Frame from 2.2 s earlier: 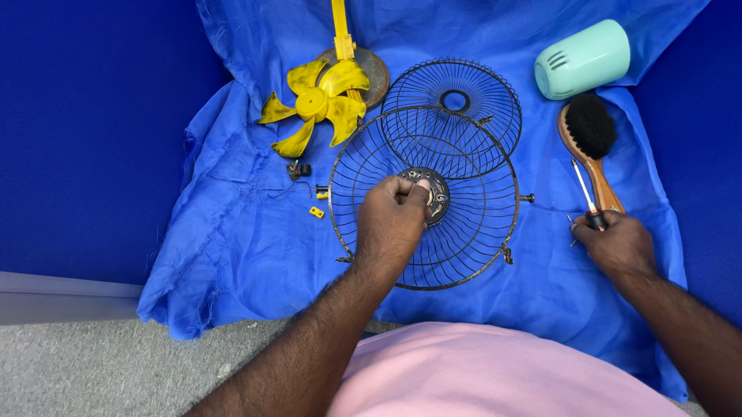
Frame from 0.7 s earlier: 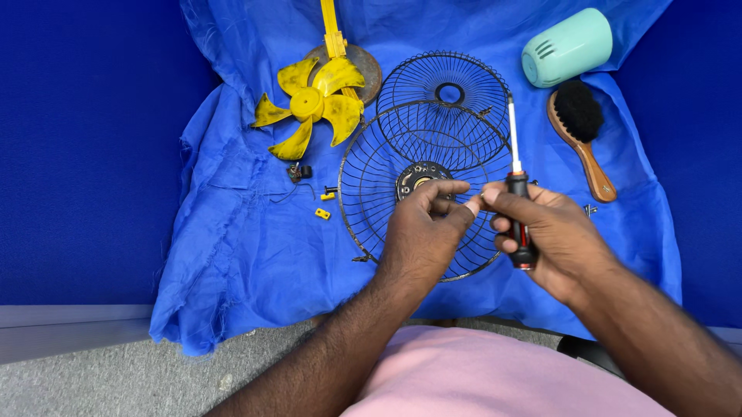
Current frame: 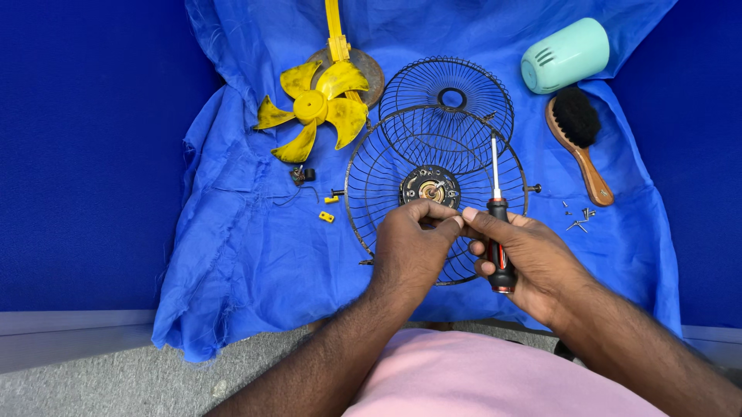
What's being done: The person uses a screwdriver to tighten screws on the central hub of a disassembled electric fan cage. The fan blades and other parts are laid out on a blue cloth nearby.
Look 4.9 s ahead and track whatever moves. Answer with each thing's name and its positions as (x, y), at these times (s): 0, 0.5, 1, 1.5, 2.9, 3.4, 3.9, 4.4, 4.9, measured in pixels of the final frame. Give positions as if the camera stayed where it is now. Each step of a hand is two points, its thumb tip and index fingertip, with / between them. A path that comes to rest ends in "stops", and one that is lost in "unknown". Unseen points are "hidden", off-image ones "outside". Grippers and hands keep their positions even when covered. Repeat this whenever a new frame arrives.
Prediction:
black and red screwdriver: (497, 213) (495, 219) (500, 222) (507, 223) (542, 223) (537, 225) (557, 176) (487, 196) (485, 190)
small metal screw: (460, 213) (418, 193) (415, 193) (419, 194) (447, 229) (449, 234) (444, 213) (462, 216) (461, 212)
left hand: (458, 221)/(455, 222) (410, 194)/(416, 198) (407, 195)/(415, 199) (413, 194)/(422, 202) (441, 228)/(440, 233) (444, 225)/(447, 233) (437, 216)/(444, 219) (462, 220)/(468, 226) (462, 212)/(458, 223)
right hand: (472, 211)/(468, 223) (501, 246)/(504, 220) (515, 249)/(514, 226) (521, 248)/(522, 224) (570, 216)/(580, 197) (561, 218)/(570, 199) (586, 188)/(553, 185) (468, 214)/(466, 217) (467, 211)/(471, 218)

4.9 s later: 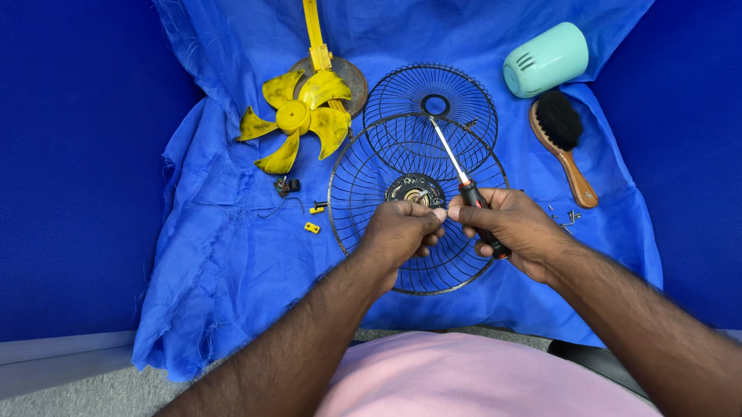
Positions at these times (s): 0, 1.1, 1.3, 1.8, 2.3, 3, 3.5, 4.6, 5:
black and red screwdriver: (468, 190) (443, 168) (437, 170) (453, 165) (446, 165) (527, 151) (494, 157) (484, 152) (480, 152)
left hand: (447, 211)/(443, 223) (425, 231)/(413, 179) stops
right hand: (451, 211)/(456, 217) (442, 195)/(446, 194) (439, 197)/(444, 197) (444, 191)/(449, 189) (443, 198)/(447, 190) (540, 159)/(553, 125) (511, 150)/(526, 117) (489, 144)/(507, 107) (493, 146)/(512, 104)

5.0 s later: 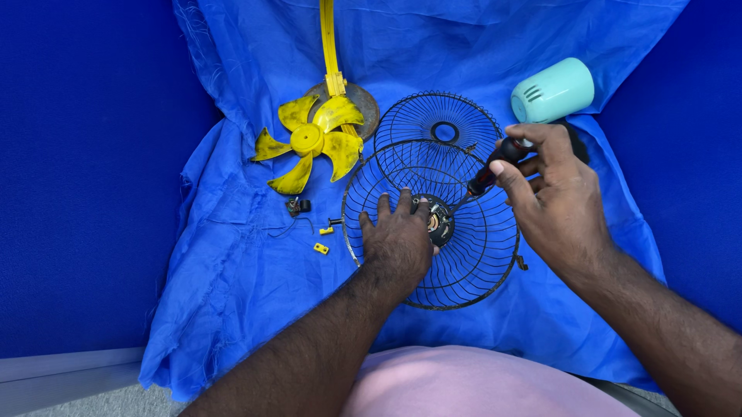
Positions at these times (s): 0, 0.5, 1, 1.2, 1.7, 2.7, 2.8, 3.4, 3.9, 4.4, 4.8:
black and red screwdriver: (486, 175) (482, 182) (482, 178) (480, 176) (482, 181) (486, 187) stops
right hand: (498, 169)/(515, 131) (490, 176)/(509, 143) (494, 172)/(513, 142) (485, 179)/(505, 149) (489, 181)/(516, 150) (489, 187)/(524, 160) (489, 189)/(524, 159) (500, 193)/(526, 162) (494, 198)/(518, 165) (497, 198)/(522, 164) (488, 194)/(519, 160)

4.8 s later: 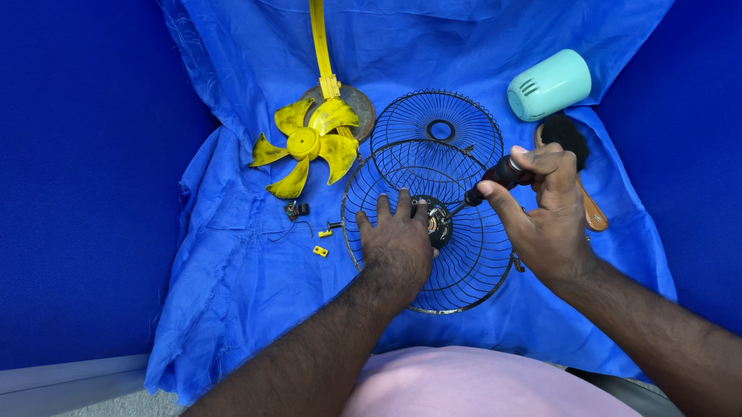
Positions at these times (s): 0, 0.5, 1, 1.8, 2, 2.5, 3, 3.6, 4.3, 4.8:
right hand: (486, 190)/(516, 155) (485, 185)/(519, 150) (481, 181)/(520, 152) (490, 189)/(516, 156) (471, 188)/(511, 159) (483, 174)/(520, 146) (487, 185)/(517, 156) (490, 189)/(521, 161) (486, 189)/(520, 161) (495, 188)/(527, 153)

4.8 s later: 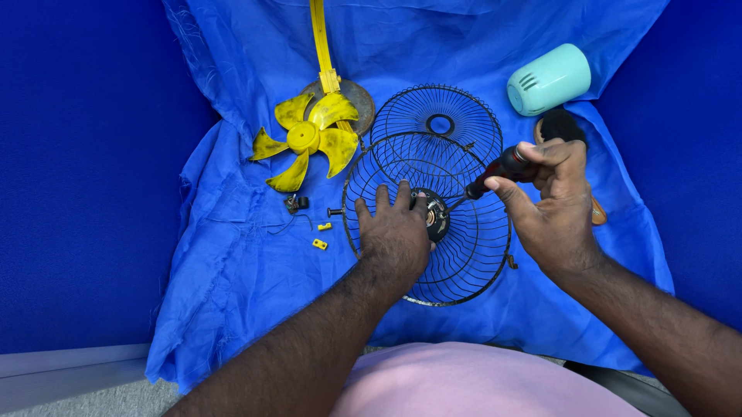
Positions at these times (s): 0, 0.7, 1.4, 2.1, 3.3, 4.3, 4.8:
black and red screwdriver: (486, 181) (485, 177) (492, 189) (632, 192) (511, 186) (500, 190) (498, 189)
left hand: (430, 249)/(417, 195) (390, 196)/(363, 150) (369, 181)/(383, 200) (375, 172)/(394, 194) stops
right hand: (493, 184)/(524, 149) (491, 179)/(521, 144) (497, 193)/(531, 159) (675, 153)/(706, 120) (537, 176)/(567, 154) (527, 187)/(552, 167) (522, 185)/(537, 164)

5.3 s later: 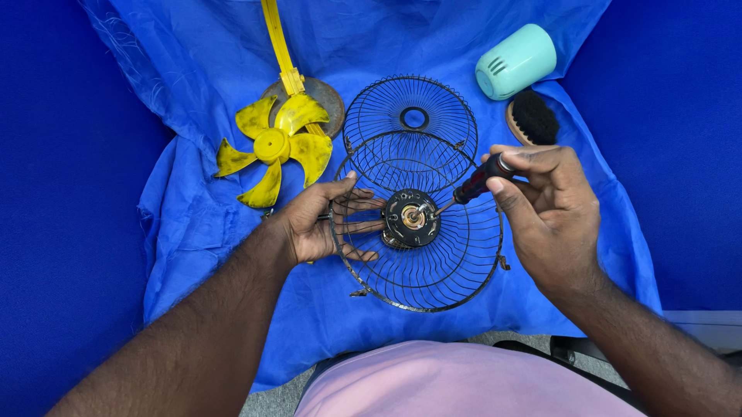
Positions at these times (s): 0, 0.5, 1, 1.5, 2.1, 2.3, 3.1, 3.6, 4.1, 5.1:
black and red screwdriver: (473, 185) (477, 185) (479, 190) (483, 184) (483, 183) (481, 183) (482, 183) (480, 178) (480, 177) (498, 168)
left hand: (353, 173)/(376, 198) (355, 172)/(382, 198) (358, 172)/(383, 199) (359, 172)/(382, 196) (359, 171)/(384, 195) (359, 171)/(384, 195) (372, 184)/(349, 174) (422, 253)/(407, 186) (419, 253)/(407, 186) (419, 258)/(410, 187)
right hand: (495, 186)/(509, 163) (498, 179)/(518, 159) (490, 204)/(514, 178) (509, 187)/(529, 165) (512, 184)/(526, 157) (501, 187)/(523, 157) (507, 184)/(526, 157) (504, 177)/(523, 153) (503, 178)/(523, 153) (535, 155)/(564, 122)

